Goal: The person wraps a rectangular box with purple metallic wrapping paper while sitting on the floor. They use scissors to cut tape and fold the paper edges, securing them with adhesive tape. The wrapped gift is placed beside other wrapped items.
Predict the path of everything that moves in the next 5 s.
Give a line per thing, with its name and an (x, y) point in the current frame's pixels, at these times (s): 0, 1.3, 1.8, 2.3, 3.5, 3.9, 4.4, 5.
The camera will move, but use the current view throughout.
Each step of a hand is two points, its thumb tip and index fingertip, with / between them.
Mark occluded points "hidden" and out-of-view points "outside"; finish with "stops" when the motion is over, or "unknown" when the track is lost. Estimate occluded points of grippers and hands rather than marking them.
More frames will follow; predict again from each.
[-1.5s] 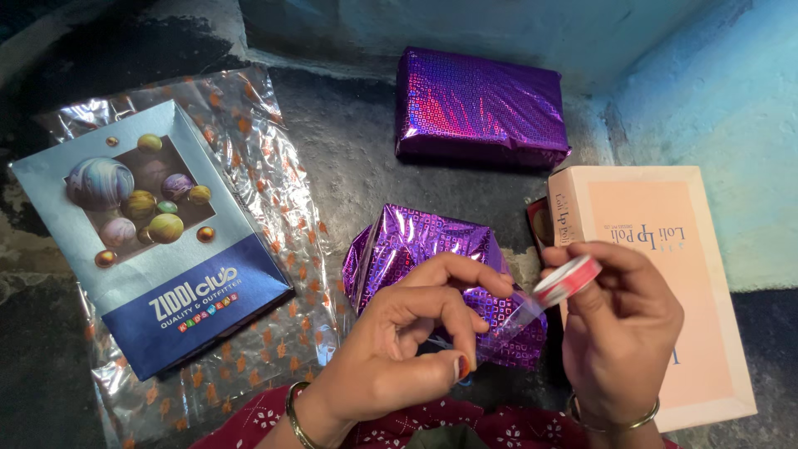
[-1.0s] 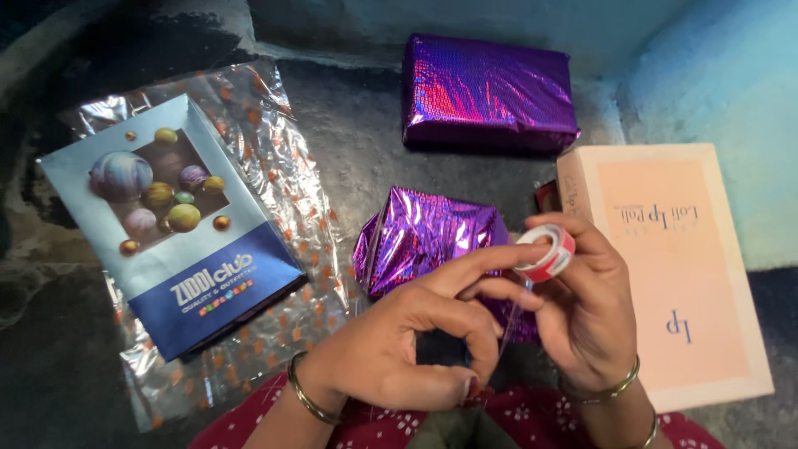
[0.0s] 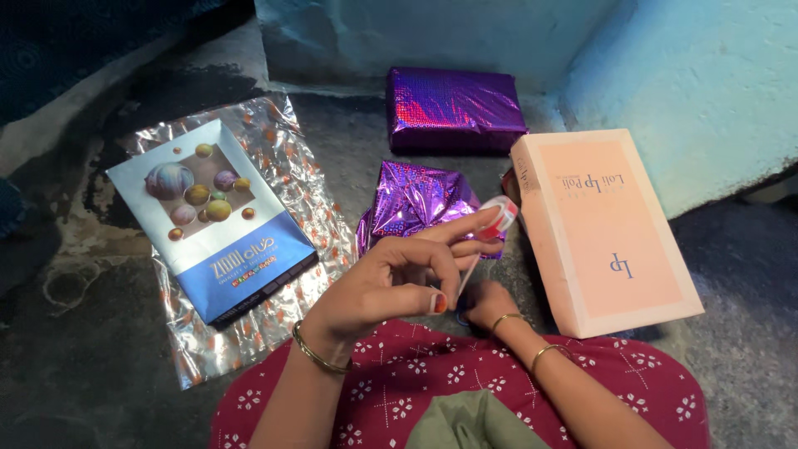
small red and white tape roll: (495, 218) (512, 207) (481, 274) (434, 299) hidden hidden (454, 320) (454, 320)
blue-handled scissors: (463, 312) (512, 280) (587, 430) (479, 297) (517, 294) stops
left hand: (434, 304)/(442, 307) (433, 279)/(440, 280) (412, 350)/(418, 350) (438, 324)/(438, 331) (485, 376)/(497, 351) (546, 357)/(553, 347) (556, 350)/(556, 330) (537, 357)/(543, 326)
right hand: (465, 313)/(466, 298) (520, 322)/(509, 320) (568, 441)/(529, 419) (482, 320)/(492, 276) (486, 293)/(471, 314) (524, 294)/(495, 324) (570, 293)/(540, 338) (526, 308)/(516, 316)

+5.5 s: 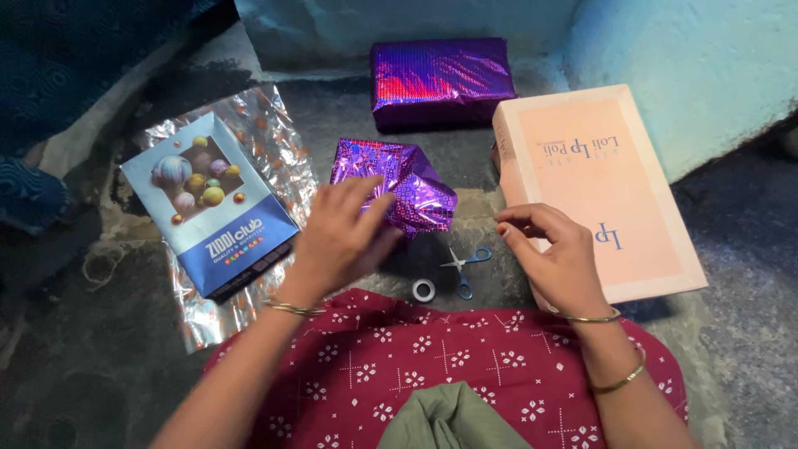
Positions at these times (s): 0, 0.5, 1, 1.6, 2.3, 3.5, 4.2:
box partly wrapped in purple foil: (390, 187) (371, 191) (369, 190) (374, 190) (375, 173) stops
left hand: (395, 233)/(387, 194) (409, 248)/(411, 216) (402, 233)/(393, 198) (357, 225)/(381, 128) (401, 224)/(326, 223) (367, 244)/(369, 226) (388, 251)/(383, 222)
right hand: (507, 232)/(503, 219) (445, 209)/(459, 164) (442, 195)/(439, 172) (390, 231)/(429, 174) (391, 218)/(358, 190) (419, 250)/(412, 213) (420, 246)/(415, 211)

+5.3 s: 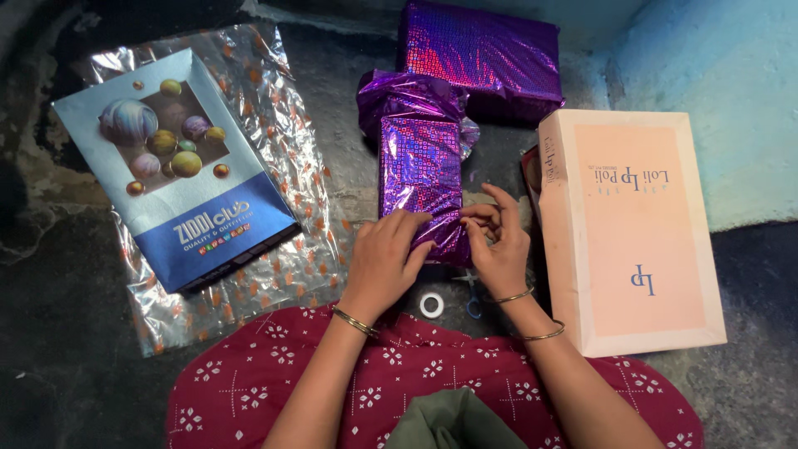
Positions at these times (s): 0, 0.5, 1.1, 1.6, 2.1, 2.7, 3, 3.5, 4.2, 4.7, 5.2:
small red and white tape roll: (431, 304) (431, 304) (431, 304) (431, 304) (431, 304) (431, 304) (431, 304) (431, 304) (436, 308) (431, 316) (456, 281)
left hand: (430, 245)/(428, 218) (445, 242)/(459, 225) (425, 254)/(455, 213) (427, 253)/(456, 210) (431, 253)/(460, 210) (438, 207)/(459, 168) (432, 202)/(447, 148) (355, 217)/(329, 197) (409, 290)/(407, 291) (408, 293)/(411, 286) (433, 293)/(449, 280)
right hand: (470, 220)/(485, 185) (473, 208)/(500, 172) (462, 222)/(455, 216) (447, 220)/(441, 224) (447, 217)/(452, 233) (449, 224)/(482, 246) (462, 228)/(473, 240) (491, 270)/(497, 276) (431, 319)/(444, 296) (430, 329)/(427, 303) (466, 273)/(453, 263)

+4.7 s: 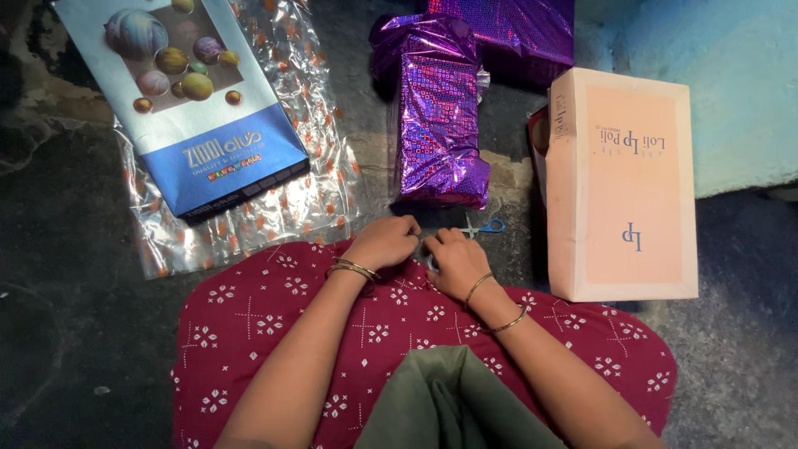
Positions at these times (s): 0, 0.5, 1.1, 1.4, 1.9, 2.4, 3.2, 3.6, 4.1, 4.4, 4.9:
small red and white tape roll: (431, 262) (464, 221) (460, 214) (454, 209) hidden hidden (447, 217) (442, 212) (449, 209) (448, 206) (448, 215)
blue-handled scissors: (480, 228) (480, 228) (480, 228) (480, 228) (480, 228) (480, 228) (480, 228) (465, 243) (471, 245) (499, 221) (434, 182)
left hand: (412, 238)/(413, 233) (440, 232)/(455, 225) (435, 213)/(435, 221) (409, 175)/(406, 184) (410, 162)/(399, 164) (412, 214)/(422, 169) (436, 246)/(393, 195) (452, 223)/(430, 210) (455, 218)/(449, 213) (453, 215)/(452, 216) (453, 215)/(456, 218)
right hand: (430, 274)/(429, 249) (476, 213)/(462, 205) (475, 210)/(473, 214) (462, 214)/(463, 196) (434, 216)/(423, 183) (433, 223)/(427, 185) (489, 231)/(493, 221) (469, 248)/(493, 247) (474, 242)/(486, 251) (510, 236)/(501, 242) (451, 194)/(457, 194)

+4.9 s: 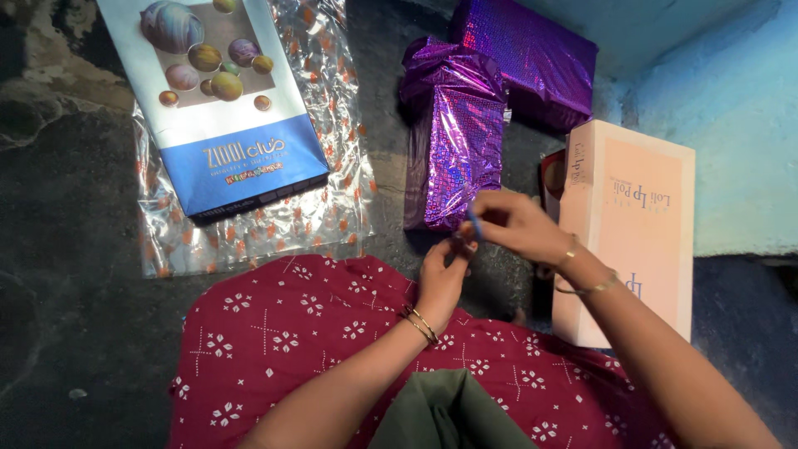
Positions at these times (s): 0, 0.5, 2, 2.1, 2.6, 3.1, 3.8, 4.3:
small red and white tape roll: (464, 246) (471, 257) (476, 258) (477, 264) (483, 295) (405, 179) (485, 233) (486, 237)
blue-handled scissors: (474, 218) (443, 195) (505, 252) (508, 256) (490, 286) (476, 309) stops
left hand: (470, 247)/(470, 248) (467, 251)/(477, 263) (473, 254)/(490, 264) (473, 259)/(488, 270) (470, 286)/(476, 305) (406, 192)/(421, 194) (479, 245)/(466, 217) (469, 244)/(478, 222)
right hand: (475, 227)/(481, 227) (446, 213)/(447, 219) (513, 256)/(535, 250) (516, 262)/(534, 253) (481, 287)/(486, 285) (464, 228)/(518, 184) (487, 266)/(490, 207) (481, 260)/(494, 219)

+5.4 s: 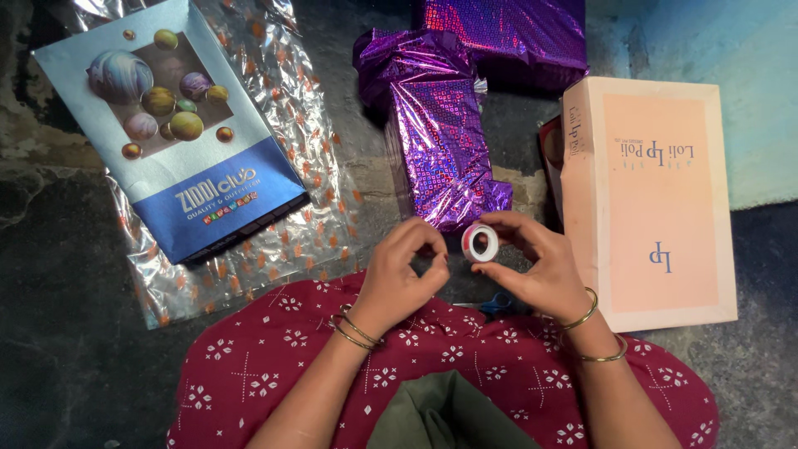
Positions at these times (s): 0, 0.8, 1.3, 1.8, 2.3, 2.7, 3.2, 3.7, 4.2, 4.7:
small red and white tape roll: (480, 243) (470, 251) (467, 250) (461, 258) (471, 256) (468, 252) (470, 258) (464, 256) (479, 247) (487, 259)
left hand: (446, 260)/(441, 248) (444, 257)/(445, 249) (447, 257)/(442, 240) (442, 257)/(426, 246) (444, 260)/(446, 254) (442, 261)/(434, 256) (444, 261)/(446, 252) (443, 263)/(432, 257) (464, 271)/(447, 263) (453, 270)/(442, 268)
right hand: (476, 270)/(484, 221) (470, 274)/(473, 233) (466, 273)/(471, 233) (459, 280)/(462, 240) (473, 280)/(472, 237) (470, 276)/(469, 237) (470, 283)/(475, 240) (465, 274)/(469, 237) (468, 263)/(489, 237) (471, 271)/(493, 250)

